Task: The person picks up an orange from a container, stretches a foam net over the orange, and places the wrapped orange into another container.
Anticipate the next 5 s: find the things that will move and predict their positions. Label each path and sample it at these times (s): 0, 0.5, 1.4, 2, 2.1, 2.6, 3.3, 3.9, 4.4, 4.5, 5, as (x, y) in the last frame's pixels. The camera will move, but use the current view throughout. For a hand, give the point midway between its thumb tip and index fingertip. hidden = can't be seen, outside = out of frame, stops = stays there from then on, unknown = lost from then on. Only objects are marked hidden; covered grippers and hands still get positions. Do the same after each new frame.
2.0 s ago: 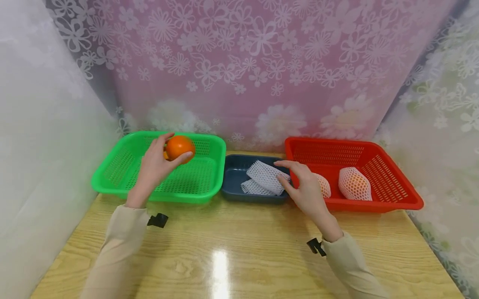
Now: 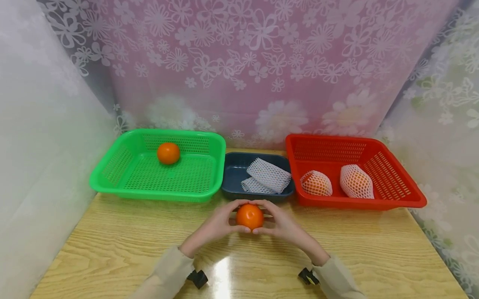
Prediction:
white foam net sleeve: (269, 175) (269, 175) (262, 172) (262, 167) (264, 163) (260, 162) (250, 176) (252, 206) (251, 208) (255, 208) (251, 214)
left hand: (255, 214) (258, 219) (259, 219) (260, 220) (260, 220) (254, 200) (244, 184) (252, 192) (255, 196) (254, 195) (248, 200)
right hand: (256, 216) (258, 221) (270, 170) (272, 164) (273, 162) (272, 163) (262, 181) (255, 194) (260, 194) (262, 193) (268, 201)

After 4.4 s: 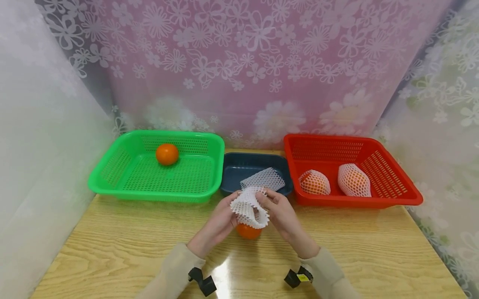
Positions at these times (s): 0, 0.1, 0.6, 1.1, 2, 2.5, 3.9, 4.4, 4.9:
orange: (249, 228) (249, 228) (249, 228) (249, 228) (248, 220) (248, 216) (254, 218) (248, 212) (249, 212)
white foam net sleeve: (250, 208) (254, 207) (250, 214) (248, 220) (247, 220) (247, 216) (254, 216) (248, 212) (249, 213)
left hand: (254, 196) (253, 195) (247, 199) (245, 208) (239, 206) (242, 199) (254, 196) (247, 196) (249, 197)
right hand: (259, 193) (261, 192) (267, 200) (266, 209) (265, 208) (261, 201) (266, 197) (270, 188) (250, 208)

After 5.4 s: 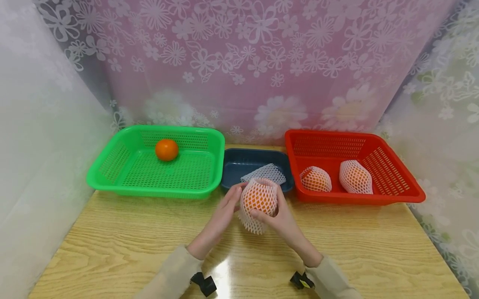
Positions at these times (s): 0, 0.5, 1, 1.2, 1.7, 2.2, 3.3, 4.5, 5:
orange: (259, 199) (257, 198) (273, 188) (306, 168) (343, 165) (345, 170) (348, 176) stops
orange: (167, 149) (167, 149) (167, 149) (167, 149) (167, 149) (167, 149) (167, 149) (168, 146) (210, 149)
white foam net sleeve: (258, 204) (256, 202) (272, 193) (306, 170) (342, 166) (344, 170) (348, 175) stops
left hand: (250, 186) (250, 187) (252, 184) (249, 184) (249, 188) (247, 189) (174, 129) (179, 141) (218, 146)
right hand: (262, 194) (266, 190) (279, 183) (310, 162) (344, 162) (346, 168) (322, 169) (246, 206) (243, 182)

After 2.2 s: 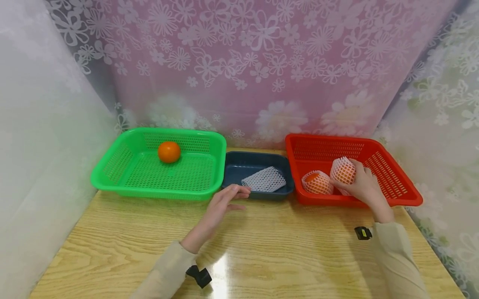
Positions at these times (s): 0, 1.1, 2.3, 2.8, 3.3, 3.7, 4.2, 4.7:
orange: (169, 152) (169, 152) (172, 148) (213, 150) (242, 175) (252, 175) (254, 196) (252, 214)
left hand: (249, 190) (178, 131) (181, 143) (221, 148) (250, 174) (257, 172) (258, 195) (257, 212)
right hand: (345, 171) (321, 171) (247, 207) (245, 183) (246, 178) (257, 176) (262, 196) (258, 212)

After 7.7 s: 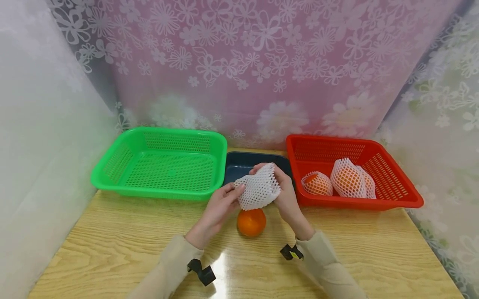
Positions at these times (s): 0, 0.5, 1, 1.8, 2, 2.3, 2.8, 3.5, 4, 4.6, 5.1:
orange: (251, 222) (251, 222) (251, 222) (251, 222) (251, 222) (252, 220) (252, 215) (251, 211) (253, 208) (254, 199) (254, 201)
white foam net sleeve: (258, 188) (260, 193) (260, 199) (250, 218) (249, 220) (250, 221) (251, 216) (253, 211) (253, 212) (253, 203) (254, 205)
left hand: (250, 185) (254, 186) (257, 191) (246, 206) (243, 206) (242, 209) (245, 201) (250, 195) (253, 196) (249, 192) (254, 191)

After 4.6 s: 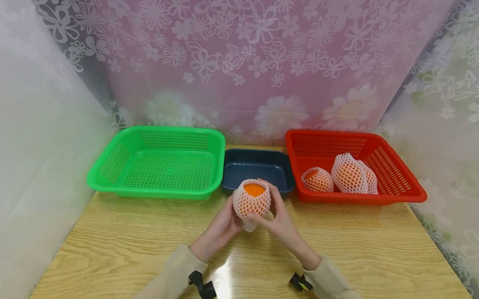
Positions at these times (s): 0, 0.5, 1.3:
orange: (252, 199) (253, 201) (326, 166)
white foam net sleeve: (251, 203) (253, 205) (325, 167)
right hand: (259, 196) (262, 192) (321, 164)

